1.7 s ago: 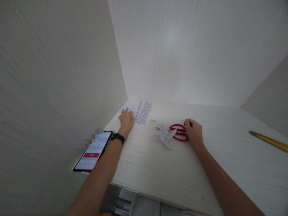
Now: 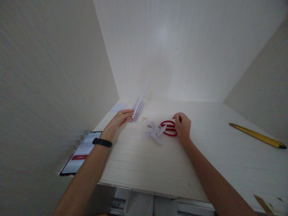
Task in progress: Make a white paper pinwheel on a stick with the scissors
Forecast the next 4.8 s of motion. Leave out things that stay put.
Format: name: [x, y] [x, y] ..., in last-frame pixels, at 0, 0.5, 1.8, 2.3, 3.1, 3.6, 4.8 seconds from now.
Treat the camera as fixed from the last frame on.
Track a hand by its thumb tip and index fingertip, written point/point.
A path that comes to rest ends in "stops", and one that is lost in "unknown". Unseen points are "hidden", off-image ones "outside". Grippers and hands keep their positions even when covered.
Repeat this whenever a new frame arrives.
rolled white paper stick: [142, 97] [165, 121] [151, 146] [149, 140] [149, 137] [137, 136] [135, 138]
left hand: [134, 114]/[135, 112] [145, 137]/[148, 135] [153, 123]/[154, 125] [148, 117]/[145, 120] [144, 113]/[147, 119] [143, 113]/[147, 117] [147, 116]/[147, 119]
right hand: [177, 115]/[174, 119] [161, 117]/[160, 121] [146, 147]/[147, 150] [145, 147]/[146, 148] [148, 138]/[149, 144] [164, 120]/[163, 123] [165, 128]/[162, 125]

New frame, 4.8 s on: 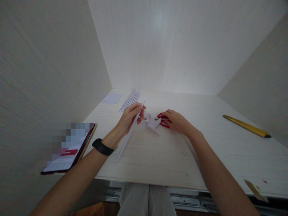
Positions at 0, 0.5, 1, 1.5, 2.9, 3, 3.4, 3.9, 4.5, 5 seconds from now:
rolled white paper stick: [131, 130] [126, 116] [125, 110] [128, 113] [126, 116] [126, 116] [126, 116] [126, 116] [126, 116] [125, 118]
red-handled scissors: [160, 119] [169, 105] [170, 103] [165, 108] [161, 109] [161, 109] [161, 110] [160, 111] [164, 111] [164, 114]
left hand: [146, 106]/[145, 109] [126, 93]/[131, 95] [139, 103]/[138, 100] [141, 106]/[141, 103] [140, 105]/[140, 103] [140, 105]/[141, 103] [141, 106]/[140, 105] [142, 106]/[141, 107] [142, 107]/[141, 106] [141, 108]/[142, 106]
right hand: [163, 120]/[159, 117] [171, 109]/[171, 103] [169, 108]/[172, 102] [166, 113]/[168, 107] [162, 114]/[163, 108] [162, 115]/[163, 108] [163, 115]/[164, 108] [160, 116]/[162, 110] [166, 113]/[167, 110] [167, 116]/[166, 113]

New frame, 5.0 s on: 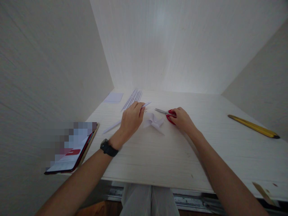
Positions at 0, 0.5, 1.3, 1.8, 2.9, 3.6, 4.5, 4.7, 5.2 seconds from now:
rolled white paper stick: [127, 118] [129, 118] [129, 118] [129, 118] [121, 90] [141, 133] [143, 134] [143, 133] [143, 137]
white paper pinwheel head: [154, 122] [154, 122] [154, 122] [154, 122] [155, 120] [165, 109] [164, 109] stops
left hand: [144, 108]/[144, 105] [145, 109]/[146, 107] [145, 109]/[147, 107] [146, 109]/[147, 108] [123, 87]/[126, 82] [155, 113]/[154, 115] stops
right hand: [170, 116]/[169, 113] [170, 114]/[170, 113] [170, 115]/[171, 113] [170, 115]/[171, 113] [157, 117]/[157, 119] [167, 107]/[167, 108] [165, 108]/[167, 109] stops

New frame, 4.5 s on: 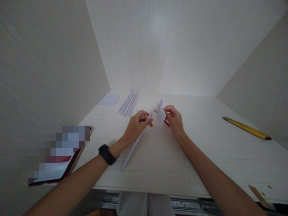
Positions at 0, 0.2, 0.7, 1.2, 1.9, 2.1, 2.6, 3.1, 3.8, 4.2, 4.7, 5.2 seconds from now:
rolled white paper stick: [139, 137] [139, 137] [139, 141] [140, 142] [141, 143] [141, 142] [140, 141] [140, 141] [140, 142] [139, 141] [143, 142] [142, 130]
white paper pinwheel head: [161, 112] [161, 112] [159, 113] [159, 112] [160, 111] [161, 111] [161, 112] [162, 112] [163, 112] [162, 113] [160, 113] [149, 97]
left hand: [154, 119]/[151, 117] [154, 119]/[151, 117] [152, 118]/[151, 119] [153, 120]/[151, 119] [157, 122]/[153, 120] [158, 123]/[153, 120] [158, 123]/[154, 118] [157, 123]/[157, 114] [157, 123]/[157, 116] [157, 122]/[156, 115] [157, 122]/[156, 116] [147, 109]/[147, 105]
right hand: [162, 110]/[163, 112] [162, 110]/[164, 111] [161, 111]/[163, 112] [161, 112]/[161, 112] [160, 113]/[159, 114] [160, 115]/[161, 115] [162, 112]/[159, 116] [161, 113]/[158, 115] [160, 114]/[159, 115] [161, 113]/[162, 115] [161, 112]/[166, 114] [166, 107]/[161, 110]

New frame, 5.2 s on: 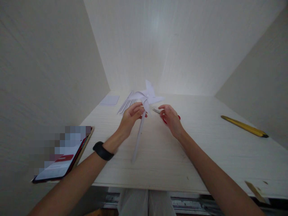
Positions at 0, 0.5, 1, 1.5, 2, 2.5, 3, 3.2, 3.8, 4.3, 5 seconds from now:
rolled white paper stick: [141, 129] [141, 126] [149, 113] [144, 109] [145, 110] [147, 111] [147, 110] [148, 111] [149, 113] [149, 113] [146, 110]
red-handled scissors: [166, 116] [166, 116] [166, 116] [166, 116] [166, 116] [166, 116] [166, 116] [166, 116] [166, 116] [167, 115] [189, 94]
white paper pinwheel head: [148, 97] [141, 93] [153, 84] [141, 80] [145, 80] [148, 82] [149, 82] [150, 82] [154, 84] [154, 84] [161, 86]
left hand: [146, 109]/[145, 105] [142, 105]/[140, 102] [149, 120]/[151, 116] [148, 116]/[147, 113] [147, 117]/[146, 116] [148, 117]/[148, 114] [149, 118]/[149, 115] [149, 118]/[149, 115] [151, 121]/[151, 117] [151, 121]/[151, 118] [146, 115]/[146, 112]
right hand: [164, 107]/[159, 110] [137, 142]/[136, 141] [142, 125]/[143, 128] [152, 111]/[152, 106] [143, 110]/[138, 107] [143, 103]/[141, 100] [161, 91]/[163, 79] [159, 95]/[157, 88] [168, 117]/[168, 116] [167, 116]/[170, 116] [185, 94]/[179, 101]

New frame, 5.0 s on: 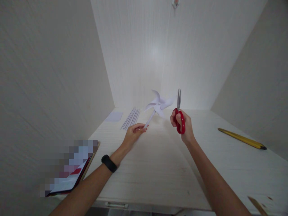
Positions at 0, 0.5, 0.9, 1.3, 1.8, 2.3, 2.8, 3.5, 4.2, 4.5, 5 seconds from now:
rolled white paper stick: [147, 124] [142, 120] [141, 120] [141, 120] [141, 120] [142, 120] [142, 120] [141, 120] [140, 120] [140, 120] [139, 118]
red-handled scissors: [179, 112] [171, 116] [166, 121] [166, 120] [166, 121] [166, 121] [166, 120] [169, 120] [169, 118] [170, 118] [165, 122]
white paper pinwheel head: [159, 104] [151, 101] [153, 101] [153, 102] [154, 101] [154, 101] [154, 102] [152, 102] [151, 101] stops
left hand: [147, 129]/[147, 126] [142, 125]/[142, 122] [140, 123]/[140, 120] [140, 123]/[140, 120] [140, 123]/[141, 120] [141, 124]/[141, 120] [141, 124]/[141, 120] [140, 124]/[140, 121] [140, 123]/[139, 120] stops
right hand: [177, 111]/[174, 117] [170, 116]/[167, 124] [165, 120]/[166, 129] [165, 119]/[168, 129] [164, 119]/[167, 130] [164, 119]/[169, 132] [164, 119]/[169, 132] [169, 119]/[167, 128] [169, 116]/[167, 124] [172, 114]/[166, 123] [166, 122]/[159, 128]

